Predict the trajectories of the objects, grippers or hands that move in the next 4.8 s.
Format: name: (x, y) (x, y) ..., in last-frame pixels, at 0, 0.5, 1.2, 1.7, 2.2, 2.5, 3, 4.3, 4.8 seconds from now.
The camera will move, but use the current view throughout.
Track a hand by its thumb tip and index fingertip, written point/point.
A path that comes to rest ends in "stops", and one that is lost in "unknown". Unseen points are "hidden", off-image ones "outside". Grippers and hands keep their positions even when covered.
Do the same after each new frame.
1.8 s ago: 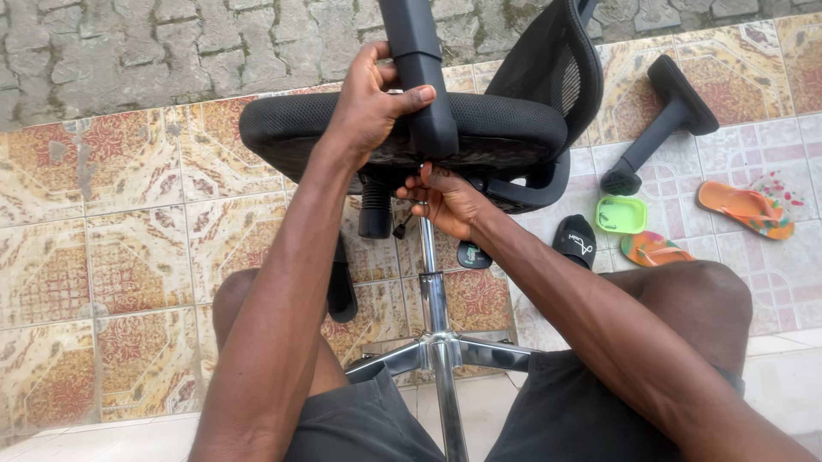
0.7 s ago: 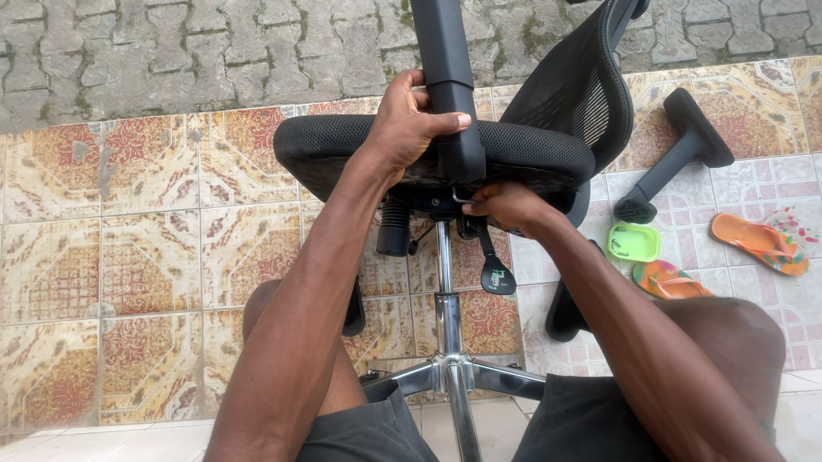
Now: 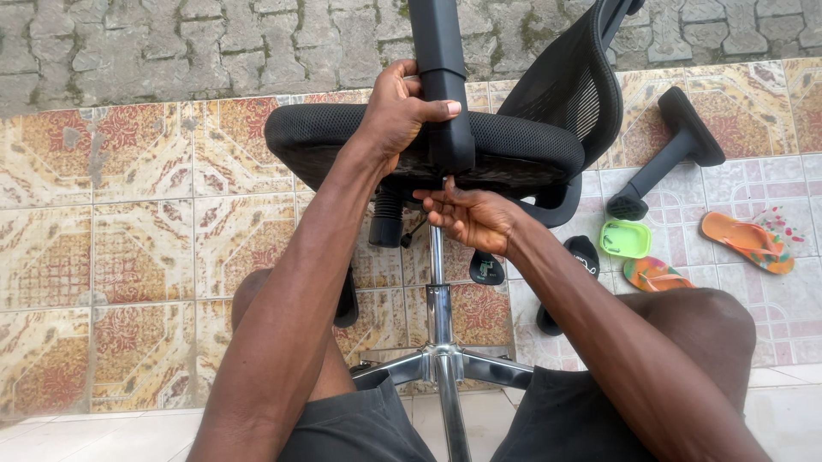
right hand: (448, 184)/(425, 196) (412, 195)/(423, 207) (458, 201)/(466, 206) (482, 179)/(465, 188) (454, 181)/(422, 194) (429, 178)/(426, 193) (422, 197)/(420, 204) (438, 193)/(420, 201) (408, 201)/(426, 223)

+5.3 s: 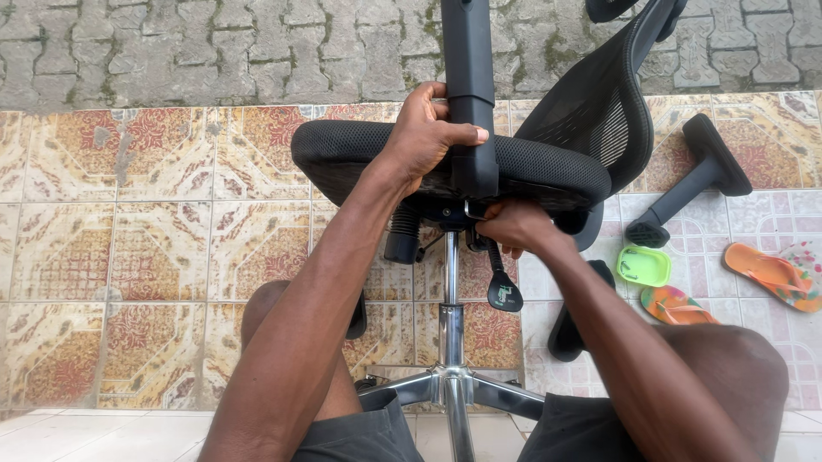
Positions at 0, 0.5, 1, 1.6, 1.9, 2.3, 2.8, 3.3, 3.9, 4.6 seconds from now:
left hand: (480, 138)/(454, 91) (482, 134)/(453, 88) (482, 133)/(454, 91) (476, 136)/(456, 89) (469, 132)/(460, 85) (470, 124)/(460, 74) (470, 128)/(459, 79) (469, 128)/(458, 76) (481, 128)/(464, 78) (480, 131)/(460, 76)
right hand: (486, 229)/(494, 236) (474, 211)/(454, 226) (494, 195)/(453, 212) (489, 196)/(446, 213) (485, 205)/(439, 215) (486, 199)/(450, 215) (427, 217)/(436, 228) (485, 228)/(489, 230) (480, 202)/(460, 228) (436, 221)/(445, 231)

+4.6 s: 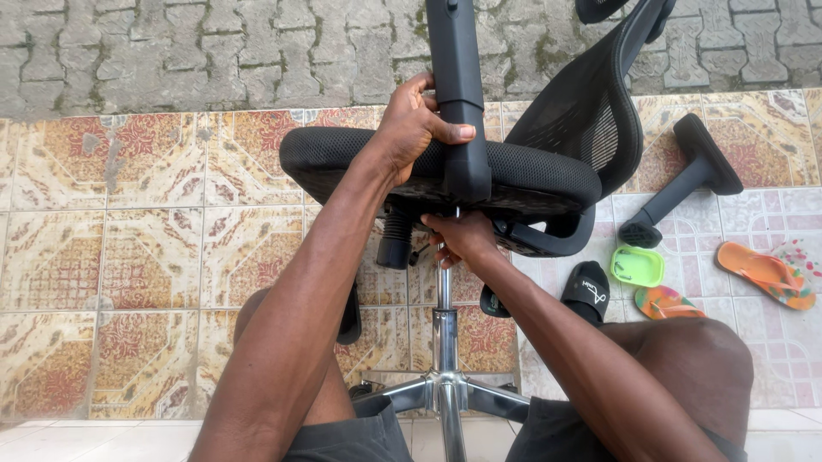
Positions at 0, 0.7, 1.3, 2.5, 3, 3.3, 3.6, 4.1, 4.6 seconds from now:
silver L-shaped hex key: (457, 214) (479, 222) (470, 219) (462, 219) (478, 222) (470, 224) (457, 214) (460, 217) (476, 225)
right hand: (428, 223)/(438, 233) (500, 207)/(482, 236) (473, 214)/(450, 225) (457, 233)/(469, 233) (510, 211)/(485, 225) (487, 213)/(476, 223) (449, 210)/(427, 223) (444, 225)/(451, 241) (491, 213)/(487, 223)

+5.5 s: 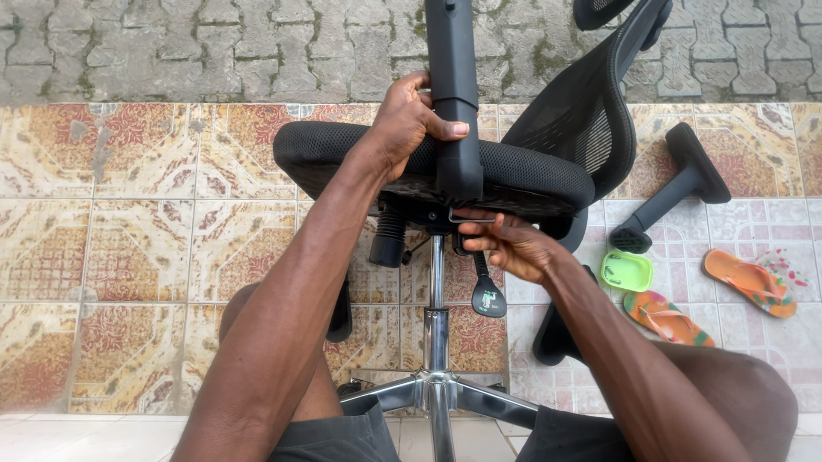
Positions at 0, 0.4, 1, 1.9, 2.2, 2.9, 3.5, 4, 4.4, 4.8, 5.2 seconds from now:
silver L-shaped hex key: (469, 221) (453, 217) (458, 219) (470, 219) (454, 217) (460, 220) (468, 221) (452, 218) (455, 219) stops
black T-shaped chair armrest: (453, 80) (456, 83) (456, 85) (461, 82) (459, 83) (456, 84) (457, 83) (456, 86) (462, 85) (470, 74) (466, 79)
left hand: (462, 129)/(447, 81) (464, 135)/(453, 85) (467, 139)/(455, 84) (471, 134)/(456, 85) (470, 137)/(457, 85) (468, 136)/(450, 83) (468, 134)/(453, 83) (468, 135)/(449, 85) (470, 142)/(461, 90) (486, 139)/(465, 85) (478, 138)/(456, 87)
right hand: (493, 212)/(460, 210) (420, 216)/(426, 232) (444, 232)/(459, 241) (495, 206)/(480, 229) (454, 219)/(442, 240) (451, 232)/(456, 237) (494, 211)/(477, 234) (422, 220)/(419, 232) (421, 228)/(432, 237) (438, 224)/(446, 244) (444, 225)/(446, 223)

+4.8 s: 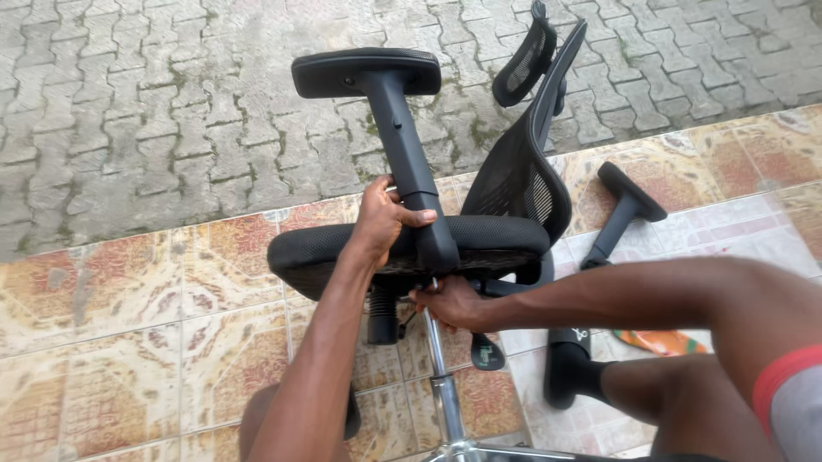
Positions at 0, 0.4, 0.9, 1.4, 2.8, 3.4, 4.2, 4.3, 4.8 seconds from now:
left hand: (433, 216)/(408, 178) (427, 217)/(401, 180) (424, 217)/(408, 183) (420, 220)/(402, 185) (421, 221)/(402, 187) (420, 221)/(400, 186) (414, 217)/(401, 183) (413, 217)/(402, 183) (421, 219)/(405, 185)
right hand: (411, 295)/(422, 312) (417, 295)/(419, 292) (449, 293)/(449, 299) (472, 272)/(453, 281) (421, 296)/(420, 299) (437, 295)/(434, 305) (463, 268)/(449, 280) (466, 268)/(448, 279) (426, 280)/(408, 292)

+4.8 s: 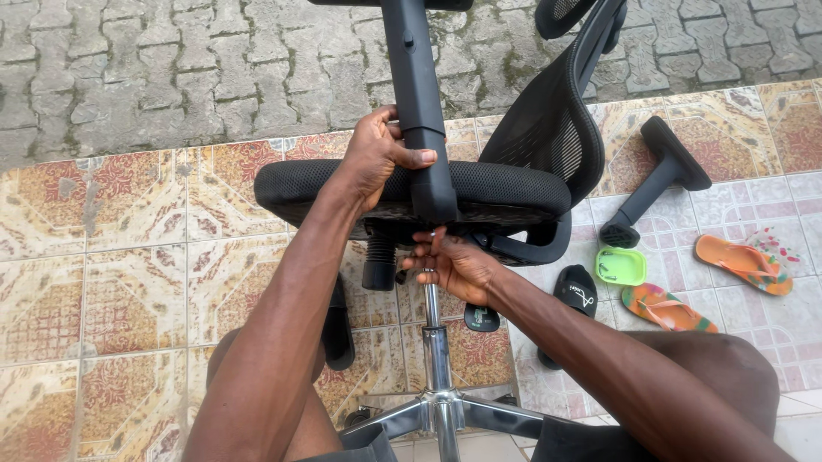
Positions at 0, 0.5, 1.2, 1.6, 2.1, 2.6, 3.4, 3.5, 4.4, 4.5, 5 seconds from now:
silver L-shaped hex key: (433, 239) (438, 236) (433, 239) (438, 241) (437, 244) (436, 248) (447, 247) (446, 248) (442, 243) (444, 240) (440, 248)
black T-shaped chair armrest: (419, 107) (416, 108) (410, 108) (411, 107) (419, 111) (417, 112) (407, 112) stops
left hand: (435, 160)/(422, 117) (442, 158)/(413, 113) (439, 136)/(409, 122) (441, 130)/(408, 124) (448, 134)/(414, 125) (445, 135)/(414, 126) (438, 129)/(411, 125) (439, 129)/(410, 124) (437, 129)/(407, 124) stops
right hand: (433, 228)/(414, 238) (420, 245)/(428, 251) (433, 254)/(433, 251) (438, 242)/(431, 256) (443, 247)/(455, 252) (441, 237)/(432, 253) (455, 240)/(422, 249) (452, 242)/(425, 246) (416, 255)/(424, 258) (424, 254)/(431, 256) (441, 259)/(439, 255)

